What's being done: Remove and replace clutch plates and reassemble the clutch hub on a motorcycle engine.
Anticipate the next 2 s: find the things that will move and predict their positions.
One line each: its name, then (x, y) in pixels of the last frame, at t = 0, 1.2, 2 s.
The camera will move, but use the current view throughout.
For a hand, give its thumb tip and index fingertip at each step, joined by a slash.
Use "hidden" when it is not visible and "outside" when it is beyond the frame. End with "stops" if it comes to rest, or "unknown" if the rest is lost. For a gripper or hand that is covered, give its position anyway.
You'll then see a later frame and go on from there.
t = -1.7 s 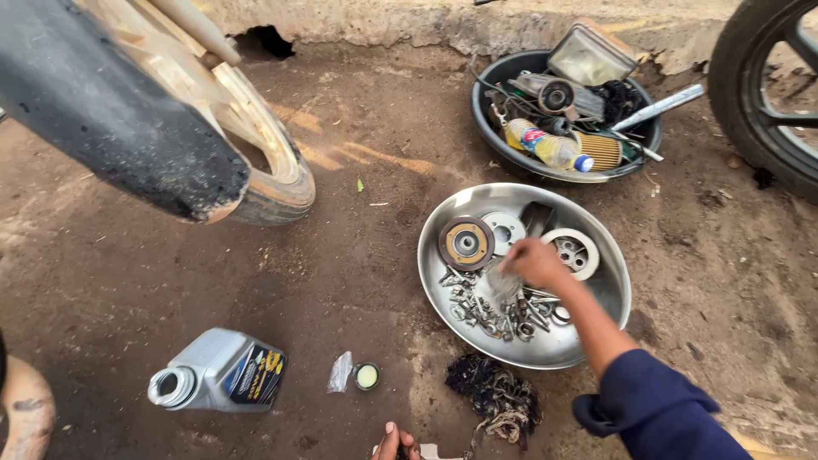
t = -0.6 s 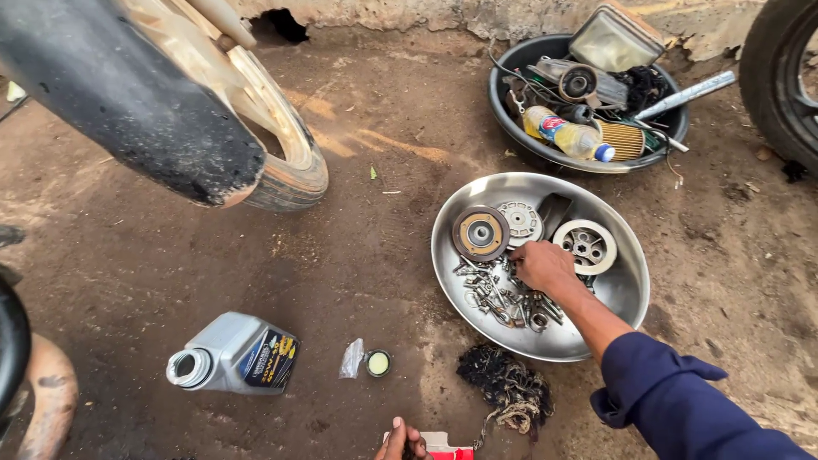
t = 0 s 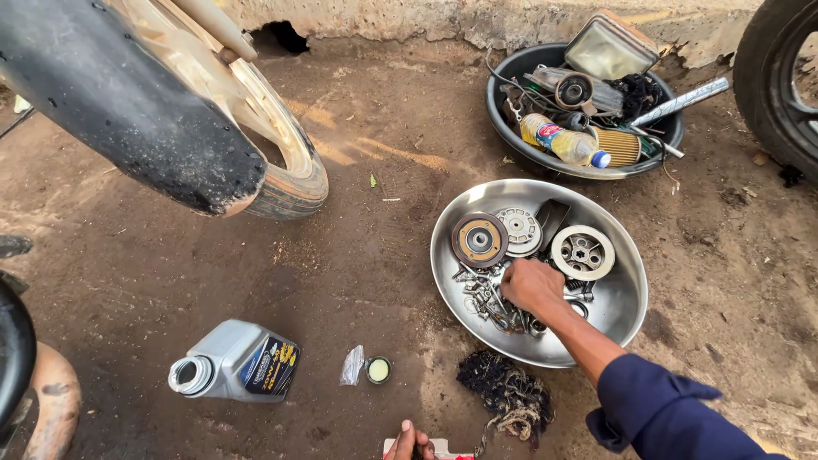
left hand: (406, 420)/(420, 439) (406, 411)/(423, 428) (410, 408)/(434, 422)
right hand: (510, 288)/(505, 284) (518, 275)/(525, 281) (453, 383)/(448, 386)

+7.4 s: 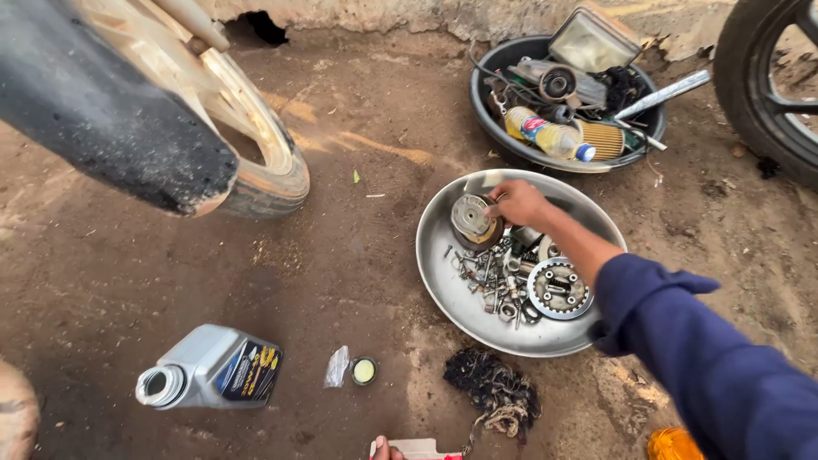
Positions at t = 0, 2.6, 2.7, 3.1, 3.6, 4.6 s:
small grey round cover plate: (472, 215) (480, 234) (480, 234) (480, 234) (480, 234) hidden
right hand: (485, 214)/(491, 203) (524, 292)/(495, 281) (528, 296)/(508, 295) (526, 312)/(506, 305) (500, 316)/(489, 307) outside

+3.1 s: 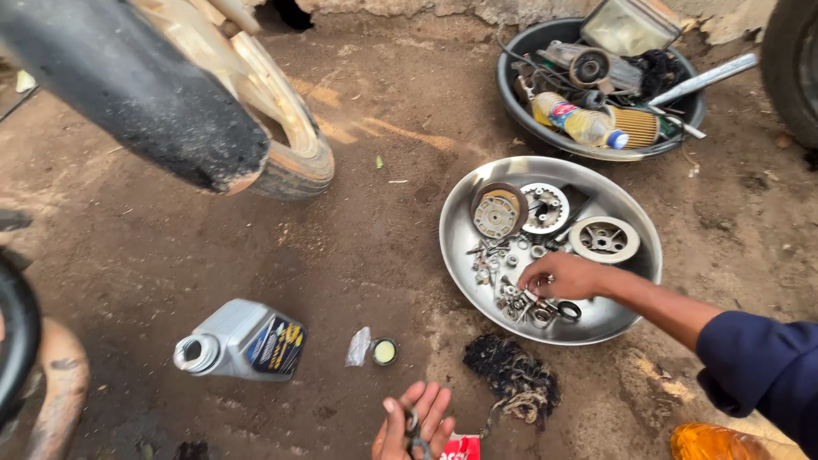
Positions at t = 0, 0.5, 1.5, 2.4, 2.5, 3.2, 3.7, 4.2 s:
small metal washers: (415, 432) (413, 450) hidden outside outside outside outside hidden
left hand: (395, 404)/(421, 392) (360, 427)/(406, 401) outside outside outside outside outside outside
right hand: (543, 296)/(523, 288) (516, 299)/(505, 291) outside outside outside outside outside outside

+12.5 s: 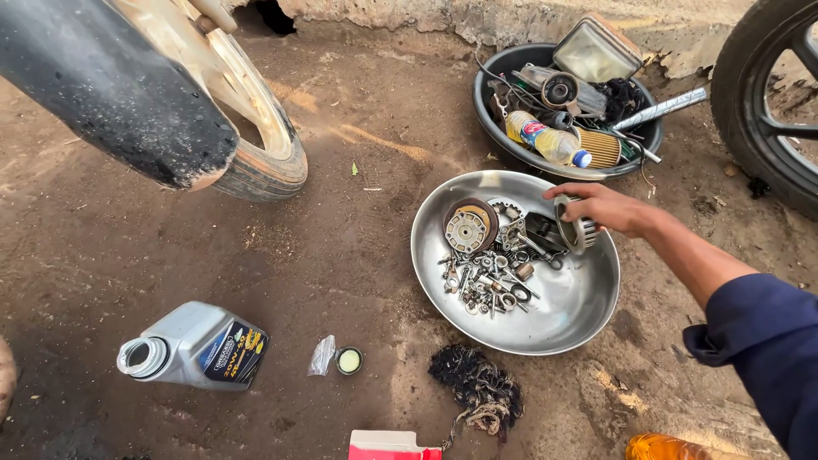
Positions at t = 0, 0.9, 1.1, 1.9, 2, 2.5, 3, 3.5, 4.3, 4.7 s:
splined clutch hub with pale rim: (575, 224) (559, 259) stops
small metal washers: hidden hidden outside outside outside (340, 459) (368, 450) outside outside (301, 451)
right hand: (566, 220)/(545, 200) (537, 287)/(548, 280) (507, 246)/(506, 252) outside outside/(338, 457) outside (458, 298)/(461, 292) (405, 368)/(388, 354) outside (312, 448)/(302, 439)

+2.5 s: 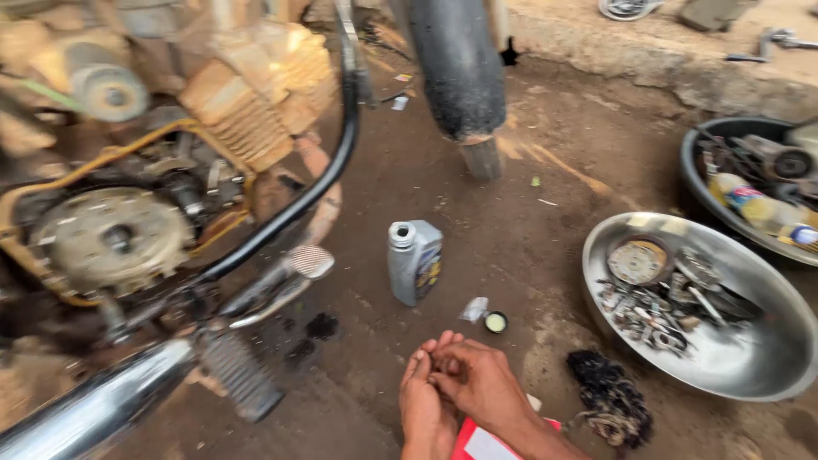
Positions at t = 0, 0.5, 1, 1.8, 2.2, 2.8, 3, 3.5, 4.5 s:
small metal washers: (437, 379) (447, 397) (440, 389) (427, 373) (432, 342) (374, 297) (313, 283) (217, 262) (210, 257)
left hand: (421, 353)/(435, 344) (440, 375)/(449, 369) (422, 367)/(430, 357) (370, 346)/(407, 342) (414, 336)/(434, 332) (365, 292)/(371, 285) (304, 290)/(322, 287) (209, 267)/(219, 262) (193, 276)/(201, 276)
right hand: (437, 376)/(437, 356) (579, 294)/(582, 292) (509, 338)/(496, 324) (438, 377)/(425, 361) (439, 345)/(434, 336) (385, 291)/(376, 278) (307, 273)/(304, 260) (229, 259)/(227, 256) (229, 240)/(227, 229)

